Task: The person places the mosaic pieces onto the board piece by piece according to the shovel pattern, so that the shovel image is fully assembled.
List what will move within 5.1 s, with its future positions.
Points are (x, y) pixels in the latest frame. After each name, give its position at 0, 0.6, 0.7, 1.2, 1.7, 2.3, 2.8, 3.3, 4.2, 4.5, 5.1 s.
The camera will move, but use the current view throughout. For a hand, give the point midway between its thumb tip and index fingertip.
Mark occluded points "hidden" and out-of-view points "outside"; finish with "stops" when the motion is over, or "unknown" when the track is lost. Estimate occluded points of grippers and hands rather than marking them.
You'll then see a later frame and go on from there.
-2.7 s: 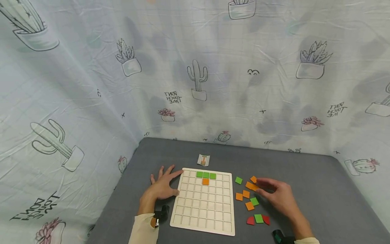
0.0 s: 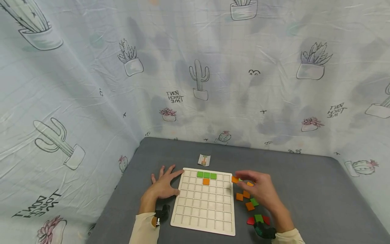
orange square tile: (235, 180) (218, 182) (216, 183) (207, 186) (206, 188) stops
right hand: (235, 181) (218, 182) (216, 183) (206, 186) (204, 188) (202, 189) (206, 188) (221, 185) (250, 179) (251, 178) (254, 181)

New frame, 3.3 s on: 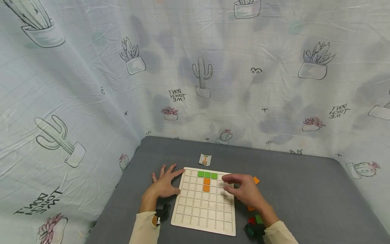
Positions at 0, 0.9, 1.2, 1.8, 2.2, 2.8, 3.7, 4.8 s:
orange square tile: (256, 180) (256, 180) (256, 180) (256, 181) (256, 181) (252, 180) (226, 187) (209, 194)
right hand: (222, 185) (251, 179) (251, 178) (255, 181) (256, 181) (252, 181) (226, 187) (207, 195)

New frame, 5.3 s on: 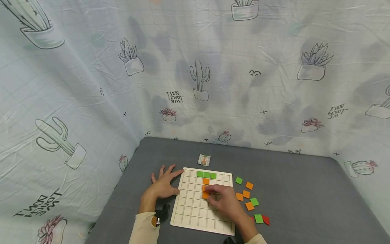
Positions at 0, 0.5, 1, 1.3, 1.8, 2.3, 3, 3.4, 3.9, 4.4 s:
right hand: (205, 196) (203, 197) (203, 196) (208, 195) (223, 194) (242, 191) (252, 185) stops

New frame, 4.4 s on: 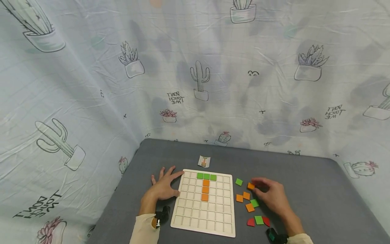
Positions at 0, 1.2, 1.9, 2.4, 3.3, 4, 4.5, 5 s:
orange square tile: (251, 186) (227, 194) (210, 201) (206, 204) stops
right hand: (251, 187) (227, 195) (210, 203) (205, 206) (203, 206) (204, 206) (220, 204) (240, 202)

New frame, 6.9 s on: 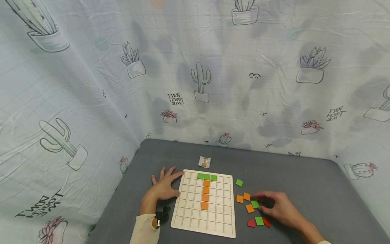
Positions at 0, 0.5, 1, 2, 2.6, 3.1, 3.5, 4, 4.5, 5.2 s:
green square tile: (255, 204) (255, 202) (244, 202) (214, 212) (211, 215) stops
right hand: (254, 205) (255, 203) (244, 203) (213, 214) (210, 216) (211, 216) (224, 213) (243, 209) (253, 200) (248, 197)

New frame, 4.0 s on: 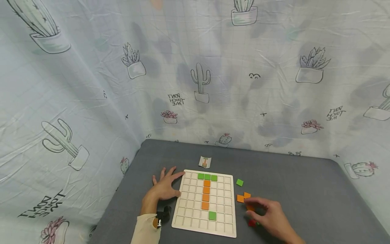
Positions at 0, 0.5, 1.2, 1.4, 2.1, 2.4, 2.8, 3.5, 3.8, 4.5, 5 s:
orange square tile: (247, 195) (247, 195) (247, 195) (247, 196) (248, 195) (249, 195) (247, 196) (233, 200) (226, 201) (217, 203) (215, 205)
right hand: (243, 209) (253, 200) (248, 197) (247, 197) (248, 197) (250, 196) (248, 198) (233, 202) (227, 202) (217, 205) (215, 207)

